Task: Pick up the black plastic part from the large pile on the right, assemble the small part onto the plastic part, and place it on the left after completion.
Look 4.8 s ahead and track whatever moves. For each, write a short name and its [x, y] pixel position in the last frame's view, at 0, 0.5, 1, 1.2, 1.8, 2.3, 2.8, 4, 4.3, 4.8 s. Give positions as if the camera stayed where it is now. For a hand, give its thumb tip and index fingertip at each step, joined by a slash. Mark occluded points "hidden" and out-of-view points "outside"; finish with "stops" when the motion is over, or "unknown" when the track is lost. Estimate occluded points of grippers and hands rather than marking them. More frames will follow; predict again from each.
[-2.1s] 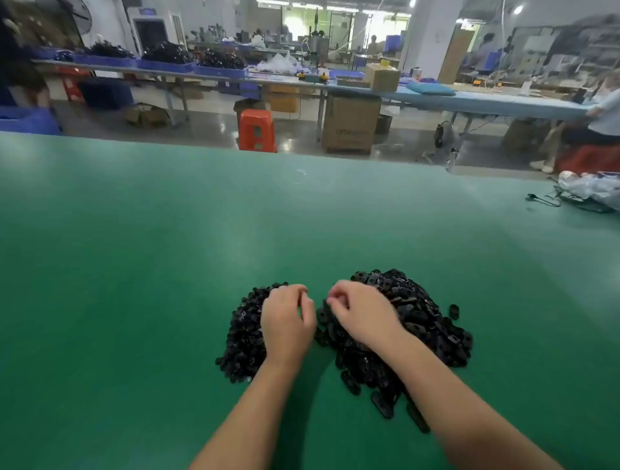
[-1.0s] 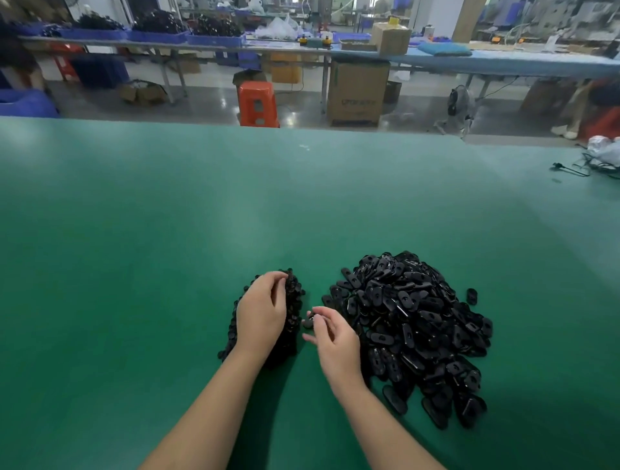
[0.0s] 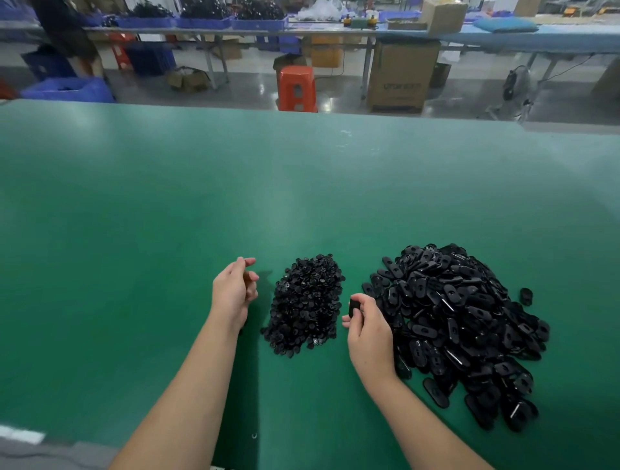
black oval plastic part: [354, 308] [346, 306] hidden hidden hidden [351, 291] [356, 291] [354, 300] stops
small black round insert: hidden hidden hidden hidden [333, 284] [326, 283] [337, 296] [347, 300] hidden hidden
left hand: [239, 263]/[252, 265] [242, 265]/[251, 258] [265, 244]/[279, 240] [278, 239]/[290, 238] [330, 286]/[331, 284] [320, 282]/[321, 287] [332, 300]/[336, 294] [342, 304]/[343, 302] stops
right hand: [359, 310]/[352, 300] [347, 317]/[333, 311] [298, 298]/[295, 300] [308, 294]/[300, 302] [336, 287]/[327, 291] [352, 294]/[345, 280] [355, 299]/[356, 282] [362, 300]/[352, 291] [360, 305]/[348, 294] [356, 309]/[344, 295]

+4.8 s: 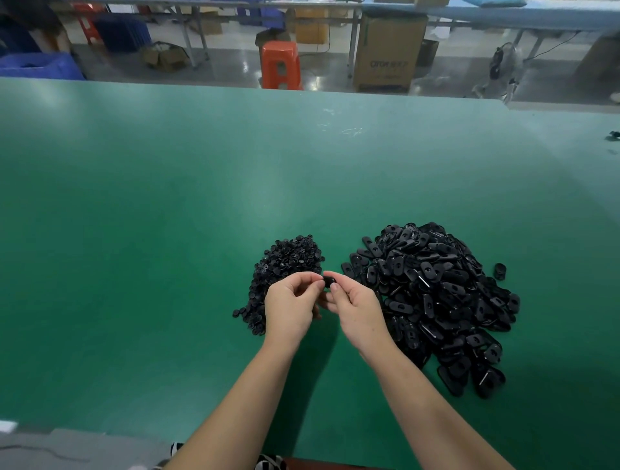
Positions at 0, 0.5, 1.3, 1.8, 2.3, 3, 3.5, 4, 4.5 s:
black oval plastic part: [328, 282] [328, 282] [335, 285] [335, 284] [336, 284] [336, 286] [331, 281] [330, 285] [224, 264]
left hand: [319, 284]/[324, 283] [322, 282]/[318, 276] [327, 289]/[331, 286] [326, 290]/[330, 287] [326, 292]/[330, 290] [328, 287]/[331, 293] [322, 281]/[326, 287] [329, 287]/[330, 292] [224, 265]/[222, 268]
right hand: [334, 288]/[322, 275] [331, 286]/[319, 277] [335, 287]/[327, 284] [333, 289]/[325, 283] [335, 292]/[327, 286] [330, 294]/[325, 286] [332, 284]/[329, 277] [336, 281]/[328, 280] [384, 285]/[378, 274]

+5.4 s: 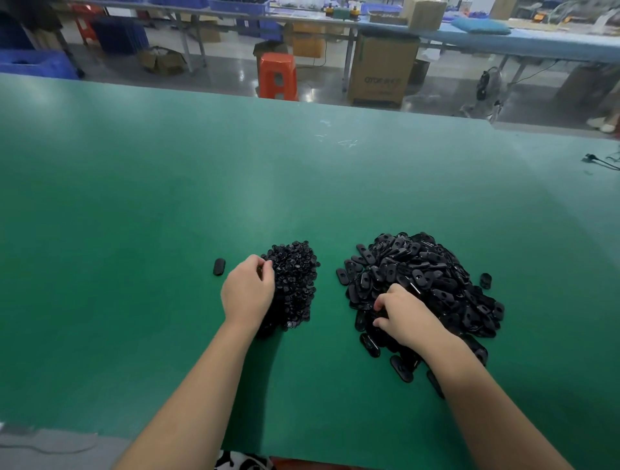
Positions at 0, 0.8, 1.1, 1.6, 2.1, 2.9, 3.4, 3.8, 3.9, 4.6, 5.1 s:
black oval plastic part: hidden [346, 296] [342, 298] [343, 299] [342, 298] [330, 313] [330, 312] [331, 312] [331, 312] [332, 312] [334, 307]
small black round insert: hidden hidden hidden hidden hidden hidden [326, 298] [326, 306] [327, 308] [327, 315] hidden
left hand: [266, 261]/[265, 272] [336, 292]/[341, 300] [334, 291]/[340, 288] [333, 294]/[333, 303] [325, 293]/[326, 308] [280, 287]/[276, 292] [321, 302]/[325, 295] [322, 312]/[326, 307] [324, 312]/[329, 307] [323, 319]/[329, 312] [326, 314]/[328, 306]
right hand: [374, 315]/[377, 305] [350, 305]/[344, 290] [345, 307]/[340, 295] [347, 300]/[348, 287] [347, 294]/[341, 293] [336, 312]/[325, 303] [337, 311]/[328, 304] [330, 310]/[326, 310] [331, 311]/[327, 313] [337, 314]/[328, 302] [338, 313]/[332, 299]

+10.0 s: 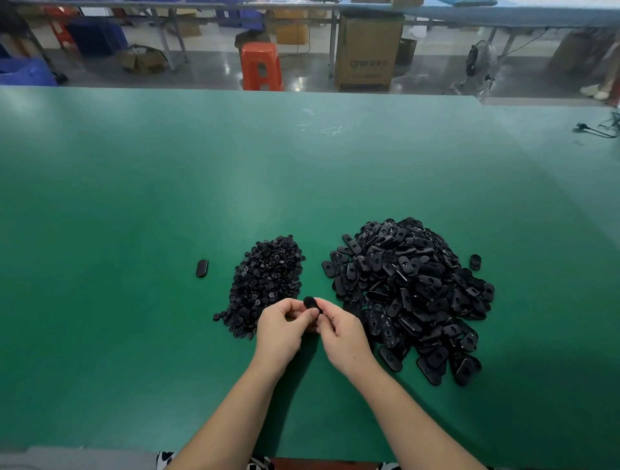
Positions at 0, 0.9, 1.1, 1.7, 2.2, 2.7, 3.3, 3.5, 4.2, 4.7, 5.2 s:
black oval plastic part: [201, 268] [201, 268] [201, 268] [201, 268] [201, 268] [199, 266] [192, 239] stops
black oval plastic part: [312, 305] [313, 294] [313, 290] [218, 256] [183, 269] [186, 265] [180, 246] [178, 240] stops
black oval plastic part: [328, 268] [328, 268] [328, 268] [328, 268] [328, 268] [328, 268] [328, 268] [328, 268] [333, 263] [328, 256] [323, 297]
left hand: [314, 311]/[312, 315] [315, 297]/[316, 302] [313, 294]/[317, 292] [218, 258]/[210, 249] [181, 266]/[173, 269] [209, 280]/[202, 267] [191, 249]/[185, 241] [226, 234]/[225, 231] [331, 269]/[320, 263] [327, 247]/[329, 245] [321, 288]/[325, 290]
right hand: [322, 317]/[305, 302] [319, 315]/[315, 290] [318, 316]/[313, 288] [318, 316]/[310, 298] [317, 316]/[308, 300] [316, 316]/[305, 310] [315, 315]/[306, 310] [317, 314]/[306, 310] [319, 314]/[307, 314] [320, 312]/[309, 307] [324, 307]/[316, 302]

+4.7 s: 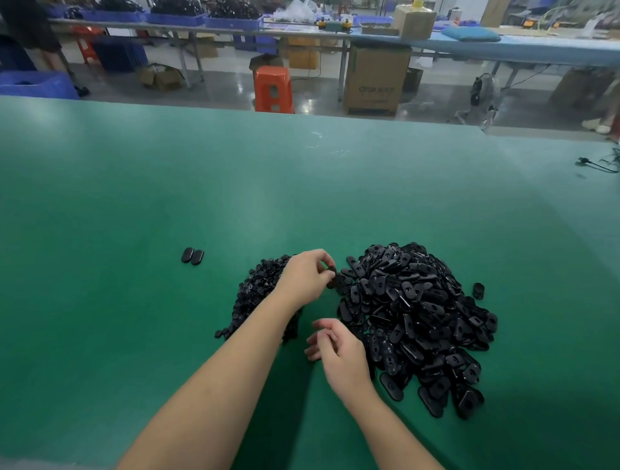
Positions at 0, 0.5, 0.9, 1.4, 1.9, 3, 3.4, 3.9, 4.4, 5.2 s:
black oval plastic part: [332, 278] [326, 319] [323, 325] [321, 325] [321, 325] [325, 325] [328, 325] [329, 322] [327, 323] [323, 326]
small black round insert: hidden hidden hidden hidden hidden [305, 307] [318, 322] [322, 323] hidden hidden
left hand: [332, 269]/[334, 268] [324, 311]/[328, 313] [294, 297]/[295, 295] [252, 292]/[248, 290] [240, 287]/[246, 283] [304, 312]/[304, 306] [314, 325]/[315, 321] [319, 326]/[320, 327] [321, 327]/[320, 328] [322, 329]/[318, 333]
right hand: [322, 335]/[311, 329] [326, 329]/[319, 324] [326, 330]/[320, 330] [324, 329]/[318, 327] [324, 330]/[318, 328] [328, 331]/[325, 316] [336, 329]/[333, 320] [332, 327]/[330, 320] [330, 329]/[328, 320] [329, 328]/[319, 320]

